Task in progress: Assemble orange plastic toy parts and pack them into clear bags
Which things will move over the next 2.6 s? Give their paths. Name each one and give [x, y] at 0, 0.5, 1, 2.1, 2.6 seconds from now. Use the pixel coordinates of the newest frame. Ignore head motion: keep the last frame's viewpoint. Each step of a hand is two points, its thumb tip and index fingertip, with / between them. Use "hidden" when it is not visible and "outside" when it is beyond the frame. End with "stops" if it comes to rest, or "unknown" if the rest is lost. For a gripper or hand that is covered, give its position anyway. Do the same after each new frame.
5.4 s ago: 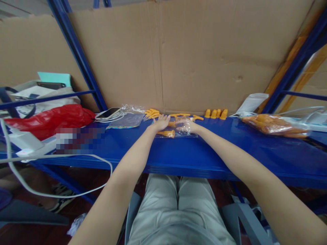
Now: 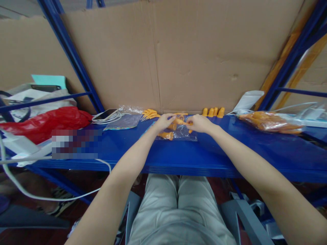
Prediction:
orange plastic toy limb: [183, 123] [180, 123] [178, 125] [177, 126] [175, 126]
right hand: [187, 125]/[187, 126] [184, 125]/[182, 126] [179, 132]/[173, 123] [180, 128]/[178, 130] [180, 131]/[175, 128]

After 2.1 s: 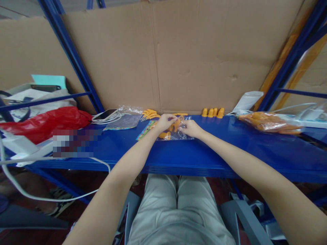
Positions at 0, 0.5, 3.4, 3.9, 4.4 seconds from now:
orange plastic toy limb: [180, 114] [180, 114] [180, 114] [175, 115] [191, 121]
orange plastic toy limb: [173, 116] [173, 116] [173, 116] [172, 117] [188, 121]
left hand: [177, 119]/[178, 121] [176, 119]/[179, 121] [168, 132]/[166, 133] unknown
right hand: [179, 128]/[177, 130] [179, 131]/[175, 128] [178, 117]/[169, 117] [177, 122]/[169, 121] [195, 124]/[193, 121]

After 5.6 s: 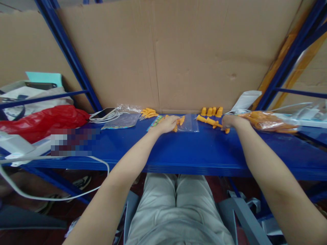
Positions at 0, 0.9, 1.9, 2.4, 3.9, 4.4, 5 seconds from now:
orange plastic toy limb: [216, 124] [202, 117] [193, 122] [188, 123] [177, 123] hidden hidden
left hand: [175, 120]/[181, 120] [183, 125]/[192, 126] [185, 121]/[190, 122] [185, 121]/[191, 120] [159, 113]/[163, 115] [161, 114]/[165, 119] [167, 113]/[167, 110]
right hand: [221, 130]/[220, 128] [210, 120]/[210, 121] [195, 124]/[192, 125] [189, 124]/[188, 125] [181, 126]/[178, 125] [183, 124]/[178, 122] [187, 125]/[180, 124]

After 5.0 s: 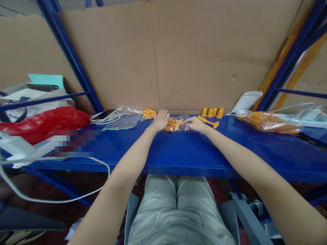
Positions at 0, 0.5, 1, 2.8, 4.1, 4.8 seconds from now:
orange plastic toy limb: [207, 122] [207, 122] [207, 121] [182, 125] [191, 126] [191, 125]
left hand: [168, 114]/[167, 111] [171, 119]/[172, 117] [170, 118]/[169, 116] [161, 110]/[163, 114] [185, 123]/[192, 120] [186, 122]/[192, 119]
right hand: [188, 126]/[181, 125] [209, 121]/[211, 115] [209, 124]/[210, 121] [184, 125]/[182, 125] [189, 126]/[187, 126] [188, 124]/[187, 125]

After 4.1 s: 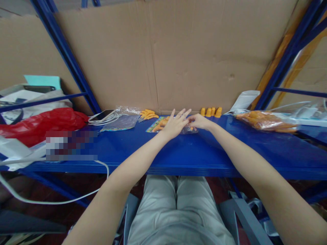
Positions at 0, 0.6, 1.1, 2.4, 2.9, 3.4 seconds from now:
right hand: [187, 126]/[185, 126] [187, 124]/[185, 125] [188, 126]/[185, 126] [181, 123]/[181, 119] [180, 129]/[176, 121] [178, 130]/[174, 123]

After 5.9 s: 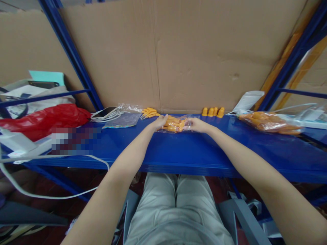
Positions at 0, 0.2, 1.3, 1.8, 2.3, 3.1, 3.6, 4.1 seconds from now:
clear plastic bag with colorful header: [174, 125] [174, 125] [175, 124] [176, 132] [177, 132] [181, 133] [184, 132] [184, 134]
right hand: [181, 129]/[184, 127] [180, 129]/[182, 128] [187, 124]/[190, 126] [195, 118]/[194, 119] [190, 121]/[196, 124] [190, 121]/[192, 122] [192, 121]/[194, 120] [189, 123]/[192, 122]

